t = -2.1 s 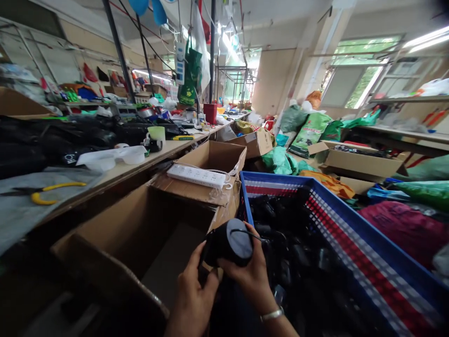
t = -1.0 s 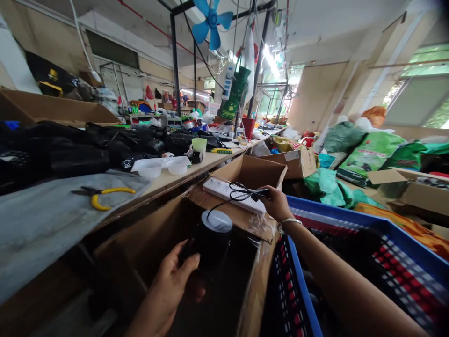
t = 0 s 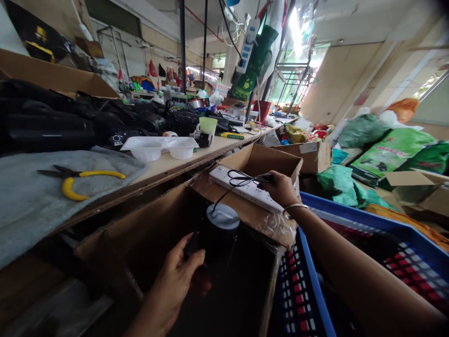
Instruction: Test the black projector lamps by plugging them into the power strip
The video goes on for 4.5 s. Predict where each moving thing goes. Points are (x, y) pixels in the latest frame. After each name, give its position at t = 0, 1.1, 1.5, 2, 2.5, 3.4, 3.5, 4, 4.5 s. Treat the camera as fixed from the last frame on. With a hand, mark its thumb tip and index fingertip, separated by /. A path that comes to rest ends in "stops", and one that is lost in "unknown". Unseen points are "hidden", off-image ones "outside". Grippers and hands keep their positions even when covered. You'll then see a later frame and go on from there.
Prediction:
black projector lamp: (220, 234) (228, 224) (237, 206) (240, 202) (242, 207) stops
left hand: (207, 247)/(197, 233) (215, 249)/(210, 226) (216, 238)/(217, 217) (212, 232)/(213, 221) (211, 236)/(212, 223) stops
right hand: (263, 182)/(264, 183) (259, 188)/(257, 183) (258, 187)/(259, 188) (256, 189)/(258, 186) (255, 190)/(258, 189) stops

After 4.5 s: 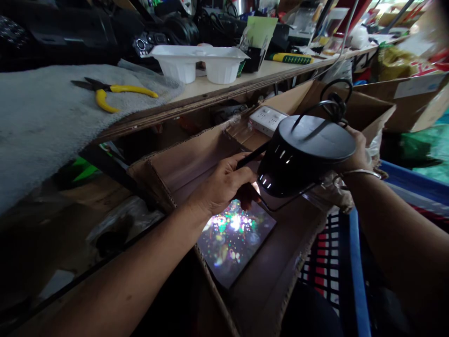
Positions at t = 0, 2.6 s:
black projector lamp: (304, 156) outside

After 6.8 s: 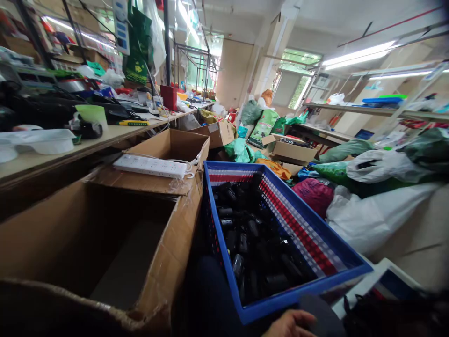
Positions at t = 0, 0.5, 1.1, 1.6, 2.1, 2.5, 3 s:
black projector lamp: hidden (267, 278) (249, 268) (228, 241) (105, 214) (94, 216) (125, 214)

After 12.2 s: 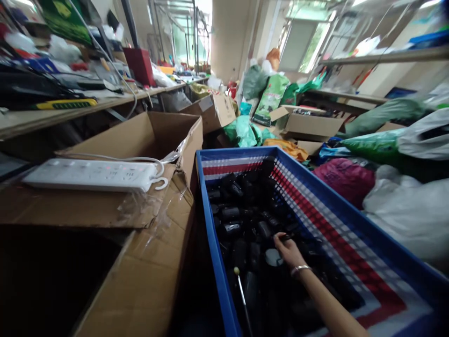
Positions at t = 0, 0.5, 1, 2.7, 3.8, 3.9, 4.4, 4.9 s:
black projector lamp: (272, 264) hidden hidden outside outside outside outside outside

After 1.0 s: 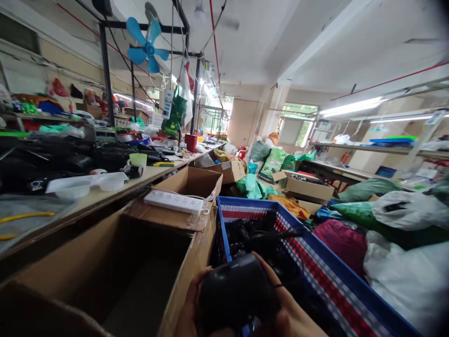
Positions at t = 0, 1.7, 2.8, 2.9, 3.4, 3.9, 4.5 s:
black projector lamp: (237, 295) (208, 276) (151, 230) stops
left hand: (230, 325)/(213, 269) (198, 284)/(188, 270) (142, 241)/(127, 247) (141, 239)/(127, 246) (140, 241)/(129, 243) (136, 243)/(128, 243) (134, 245)/(125, 243)
right hand: (281, 293)/(255, 254) outside/(256, 318) (186, 193)/(190, 196) (182, 193)/(187, 195) (181, 196)/(182, 198) stops

